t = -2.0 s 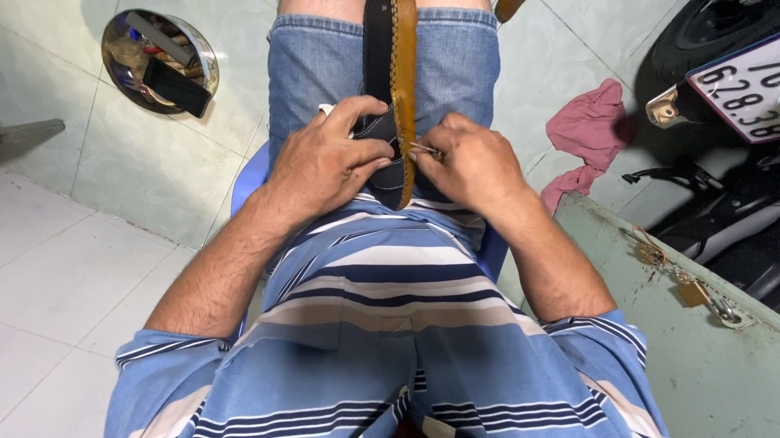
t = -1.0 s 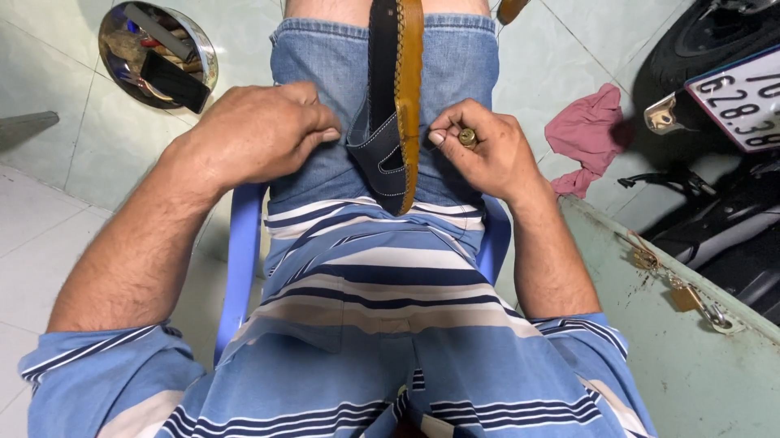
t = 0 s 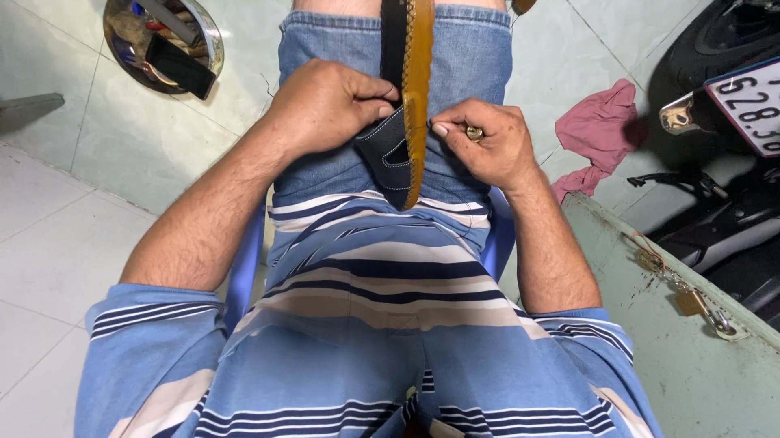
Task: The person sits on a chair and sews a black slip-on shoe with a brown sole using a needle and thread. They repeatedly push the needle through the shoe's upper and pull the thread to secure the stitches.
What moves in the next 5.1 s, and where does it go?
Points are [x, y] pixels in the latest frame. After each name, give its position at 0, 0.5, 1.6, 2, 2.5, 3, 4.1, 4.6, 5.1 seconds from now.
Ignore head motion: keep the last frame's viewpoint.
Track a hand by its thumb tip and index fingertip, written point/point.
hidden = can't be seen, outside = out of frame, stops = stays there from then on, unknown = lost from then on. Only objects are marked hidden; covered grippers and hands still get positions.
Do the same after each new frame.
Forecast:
sewing awl with brass-colored handle: [473, 131] [489, 120] hidden hidden hidden hidden hidden [457, 146] [463, 122]
dark sewing thread: [425, 124] [248, 103] hidden hidden [389, 131] [456, 126] [475, 114] [435, 132] [422, 113]
left hand: [390, 110]/[397, 91] [206, 50]/[194, 46] [404, 159]/[407, 146] [329, 155]/[330, 149] [380, 129]/[388, 110] [403, 140]/[429, 106] [401, 163]/[394, 152] [355, 133]/[389, 103] [254, 22]/[291, 31]
right hand: [440, 126]/[437, 122] [492, 129]/[474, 92] [425, 147]/[430, 139] [423, 147]/[416, 129] [420, 153]/[417, 130] [527, 156]/[490, 119] [561, 109]/[598, 145] [451, 146]/[446, 119] [427, 119]/[429, 109]

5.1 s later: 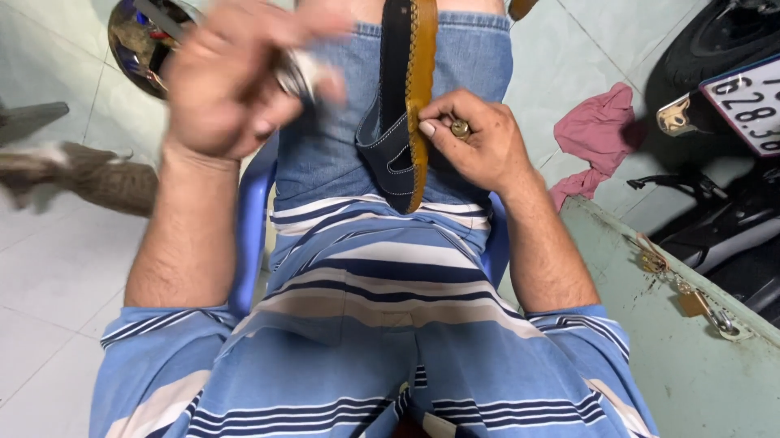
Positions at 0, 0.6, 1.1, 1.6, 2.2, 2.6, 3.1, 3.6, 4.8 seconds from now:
sewing awl with brass-colored handle: [459, 128] [468, 135] [489, 194] [430, 137] [446, 138] [455, 139] [466, 140] hidden hidden
dark sewing thread: [419, 119] [423, 124] [246, 107] hidden hidden hidden hidden hidden [460, 119]
left hand: [260, 33]/[294, 42] [384, 117]/[409, 98] [175, 70]/[162, 95] [397, 160]/[385, 129] [413, 168]/[409, 154] [419, 175]/[421, 154] [430, 177]/[433, 156] [348, 163]/[352, 154] [395, 124]/[433, 117]
right hand: [425, 125]/[426, 116] [431, 127]/[432, 124] [467, 215]/[455, 168] [449, 145]/[424, 129] [449, 148]/[419, 135] [441, 143]/[424, 135] [442, 139]/[439, 135] [437, 149]/[428, 135] [525, 142]/[493, 109]

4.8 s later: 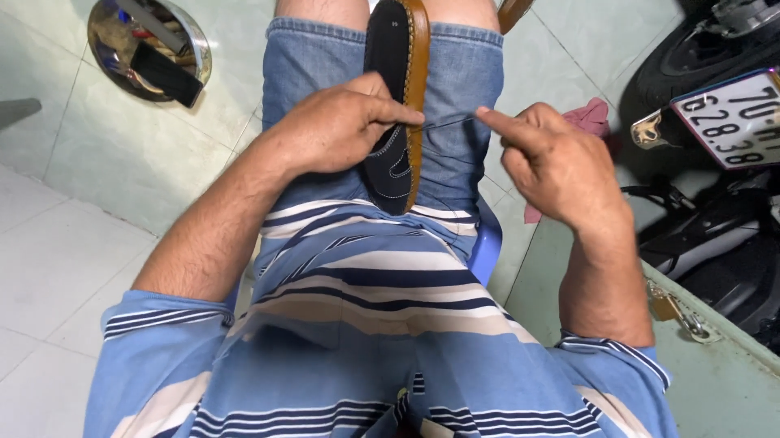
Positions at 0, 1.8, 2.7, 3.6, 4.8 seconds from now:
black slip-on shoe with brown sole: [397, 105] [397, 107] [392, 110] [385, 114] [385, 116]
sewing awl with brass-colored handle: hidden hidden [453, 144] [423, 144] hidden
dark sewing thread: [448, 123] hidden [412, 133] hidden hidden
left hand: [385, 126]/[423, 120] [359, 148]/[375, 107] [356, 140]/[374, 112] [281, 104]/[282, 66] [353, 165]/[355, 156]
right hand: [512, 146]/[481, 113] [445, 156]/[448, 123] [421, 142]/[421, 135] [442, 155]/[414, 133] [409, 151]/[410, 143]

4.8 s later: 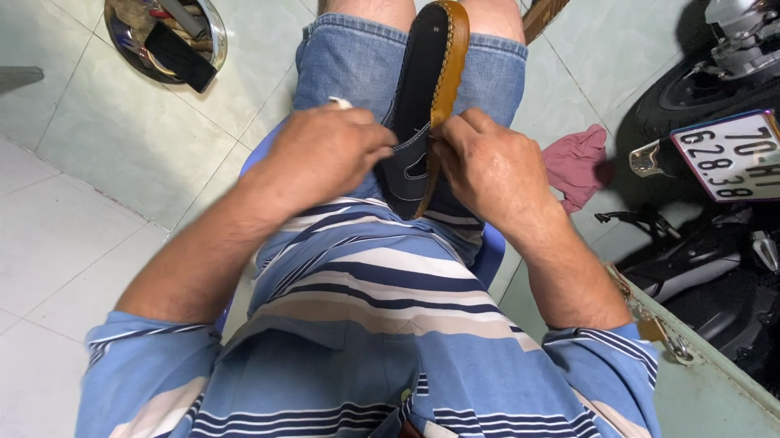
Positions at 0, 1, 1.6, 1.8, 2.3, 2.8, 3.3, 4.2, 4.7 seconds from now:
sewing awl with brass-colored handle: hidden hidden [515, 151] [521, 152] [462, 155] [475, 142] [488, 128] [475, 188] [458, 134]
dark sewing thread: hidden hidden [480, 140] [477, 139] [446, 147] [454, 133] [465, 115] hidden hidden
left hand: [386, 154]/[388, 146] [404, 130]/[450, 117] [463, 168]/[466, 137] [460, 146]/[459, 139] [428, 159]/[431, 153] [407, 160]/[428, 147] [380, 64]/[386, 91] [358, 75]/[370, 88] [416, 160]/[418, 119]
right hand: [442, 147]/[444, 140] [463, 161]/[445, 131] [534, 164]/[497, 122] [485, 169]/[494, 103] [449, 156]/[454, 152] unknown

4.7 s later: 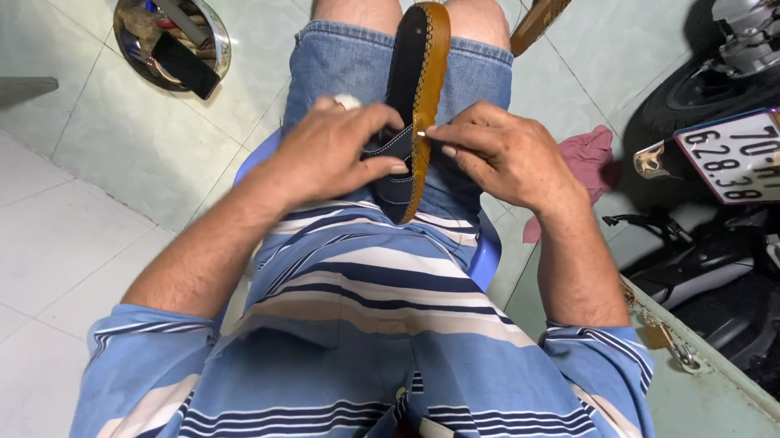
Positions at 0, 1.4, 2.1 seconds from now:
left hand: [398, 165]/[399, 125] [407, 174]/[421, 152] [398, 127]/[411, 114]

